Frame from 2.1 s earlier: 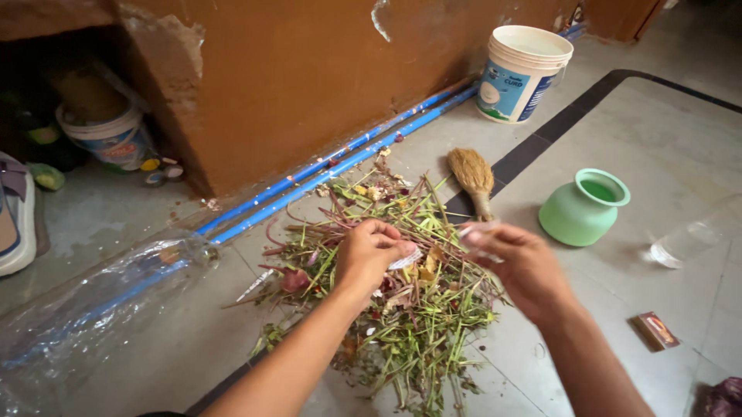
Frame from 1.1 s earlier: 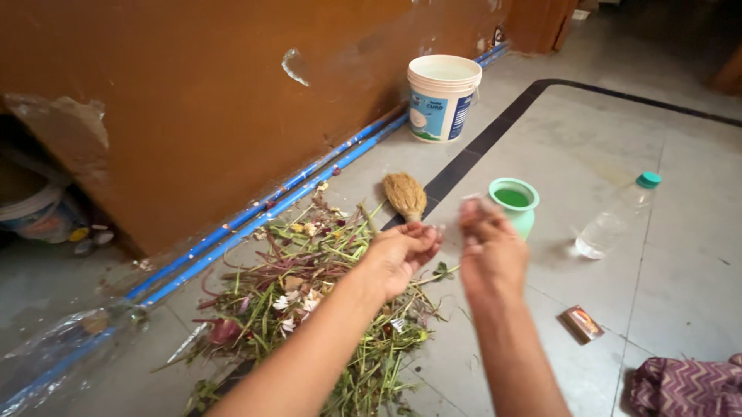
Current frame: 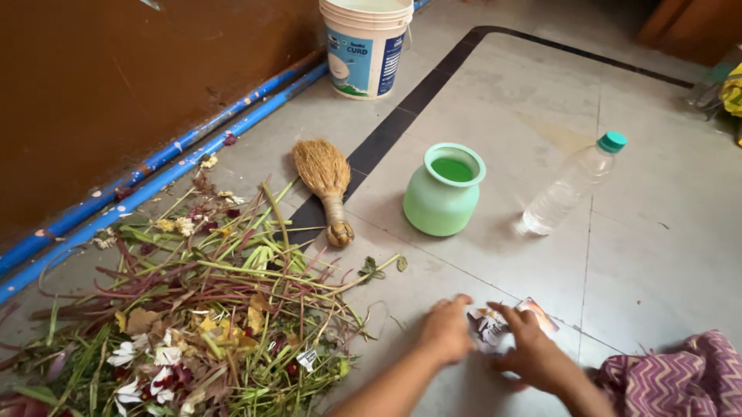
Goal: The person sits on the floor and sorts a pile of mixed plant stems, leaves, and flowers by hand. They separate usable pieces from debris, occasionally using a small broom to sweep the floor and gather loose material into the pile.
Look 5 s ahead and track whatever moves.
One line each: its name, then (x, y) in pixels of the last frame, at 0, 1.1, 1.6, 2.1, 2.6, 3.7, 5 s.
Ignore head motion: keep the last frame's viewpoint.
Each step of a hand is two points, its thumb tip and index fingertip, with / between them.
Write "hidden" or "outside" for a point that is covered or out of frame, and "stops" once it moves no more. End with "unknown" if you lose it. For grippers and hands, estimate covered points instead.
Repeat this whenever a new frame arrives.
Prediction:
crumpled printed paper scraps: (487, 328) (472, 343) stops
left hand: (475, 346)/(469, 300) (205, 359)/(204, 349) (77, 387)/(88, 395) (124, 379)/(131, 373) (74, 372)/(88, 350) (151, 357)/(161, 347) (157, 408)/(163, 350)
right hand: (495, 365)/(490, 313) (331, 324)/(319, 308) (278, 330)/(276, 328) (286, 360)/(275, 344) (208, 284)/(154, 252) (205, 355)/(202, 369) (175, 353)/(190, 353)

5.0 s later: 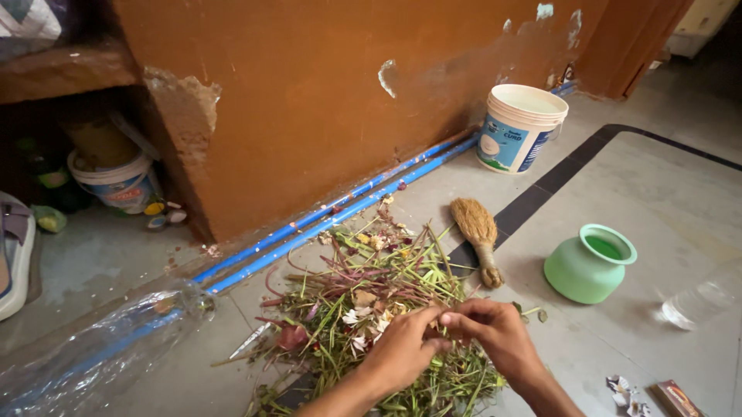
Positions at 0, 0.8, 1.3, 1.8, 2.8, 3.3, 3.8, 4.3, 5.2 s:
clear plastic bag: (110, 342) (110, 342) (110, 342) (110, 342) (110, 342) (110, 342) (110, 342) (110, 342) (36, 401)
long thin green stem: (446, 324) (464, 329) (458, 317) (463, 312) (444, 321) (411, 313) (387, 246) (332, 240) (301, 259)
left hand: (450, 343)/(449, 312) (407, 321)/(414, 324) (444, 345)/(444, 341) (428, 331)/(432, 320) (428, 305)/(436, 316) (373, 250)/(402, 281) (156, 290)/(176, 262) outside outside
right hand: (452, 316)/(449, 321) (484, 291)/(467, 293) (457, 304)/(453, 314) (474, 294)/(461, 299) (455, 323)/(452, 322) (418, 327)/(417, 320) (362, 263)/(359, 256) (312, 266)/(299, 262) (287, 267)/(271, 264)

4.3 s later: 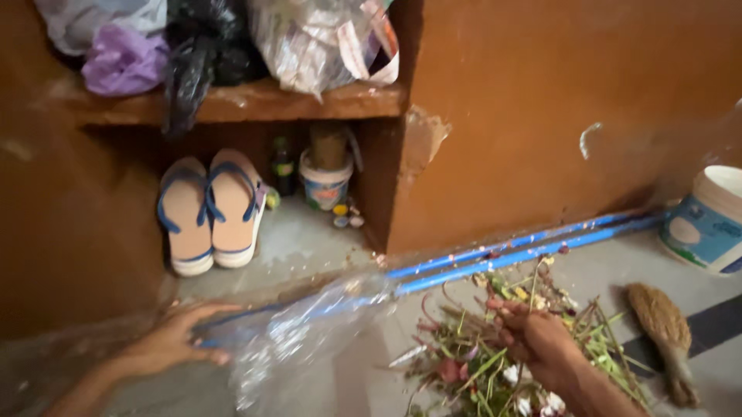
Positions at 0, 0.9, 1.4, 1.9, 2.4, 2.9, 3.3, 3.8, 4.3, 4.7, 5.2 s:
clear plastic bag: (304, 330) (296, 349) (330, 295) (581, 292) hidden outside hidden outside outside outside outside
long thin green stem: (533, 295) (510, 306) (575, 317) outside hidden hidden outside outside outside outside outside
left hand: (230, 364)/(241, 307) (231, 347)/(234, 331) (309, 233)/(307, 228) (569, 165)/(567, 163) outside outside outside outside outside outside outside
right hand: (506, 313)/(490, 305) (494, 309)/(475, 300) (552, 294)/(537, 299) outside outside outside outside outside outside outside outside

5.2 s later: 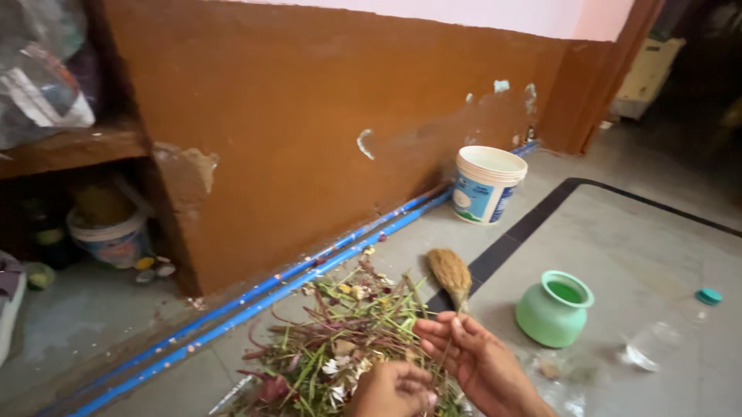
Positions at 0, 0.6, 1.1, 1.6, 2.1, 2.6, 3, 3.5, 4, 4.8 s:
long thin green stem: (451, 336) hidden hidden (410, 368) (411, 376) (411, 385) (412, 391) (411, 378) (465, 347) (426, 366)
left hand: (434, 397)/(431, 381) (388, 381)/(389, 372) (389, 392)/(395, 384) (410, 380)/(406, 375) (394, 394)/(387, 385) (394, 408)/(393, 399) (399, 399)/(398, 393) (401, 381)/(404, 380) (332, 333)/(335, 331) (406, 376)/(414, 387)
right hand: (458, 320)/(440, 318) (418, 372)/(410, 343) (423, 393)/(411, 382) (416, 365)/(411, 364) (536, 321)/(528, 324) (412, 381)/(410, 395) (412, 390)/(414, 402) (408, 369)/(406, 372) (443, 344)/(442, 347) (434, 349)/(411, 351)

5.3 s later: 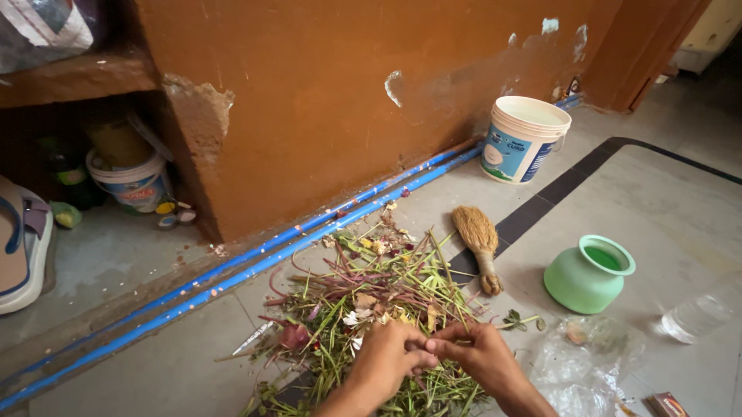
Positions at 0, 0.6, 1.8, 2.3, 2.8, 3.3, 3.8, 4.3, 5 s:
long thin green stem: (441, 336) (451, 331) (445, 328) (497, 322) (429, 318) (476, 319) (519, 306) outside outside
thin brown stem strip: hidden hidden hidden hidden hidden hidden (465, 309) outside outside
left hand: (433, 359)/(430, 354) (421, 354)/(426, 326) (427, 325)/(430, 326) (400, 315)/(404, 315) (407, 323)/(407, 319) (432, 336)/(432, 343) (455, 301)/(447, 298) outside/(731, 401) outside
right hand: (430, 345)/(428, 347) (433, 347)/(431, 343) (443, 327)/(436, 325) (498, 311)/(486, 303) (433, 324)/(426, 321) (436, 322)/(433, 323) (474, 323)/(468, 323) outside outside

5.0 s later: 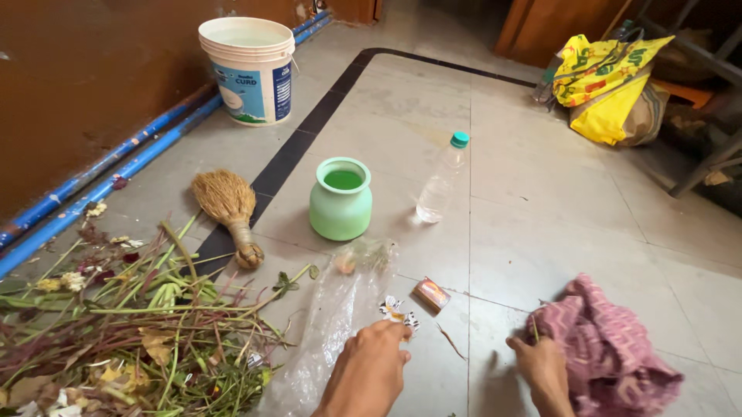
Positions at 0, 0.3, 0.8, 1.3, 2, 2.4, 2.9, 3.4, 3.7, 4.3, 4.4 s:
long thin green stem: (534, 330) (468, 330) (469, 377) (460, 311) (75, 359) (43, 390) (67, 407) (94, 406) outside (461, 273) (491, 289)
small dark green leaf clump: hidden outside outside (432, 347) stops
left hand: (405, 355)/(409, 336) (411, 353)/(411, 338) (410, 348)/(411, 336) (389, 347)/(390, 339) outside/(67, 396) outside outside outside outside (199, 345)/(205, 323) (265, 344)/(265, 325)
right hand: (510, 337)/(521, 347) (450, 347)/(461, 350) (459, 416)/(475, 411) (441, 329)/(452, 335) (14, 382)/(17, 386) outside outside outside outside (415, 262)/(417, 271) (450, 281)/(451, 290)

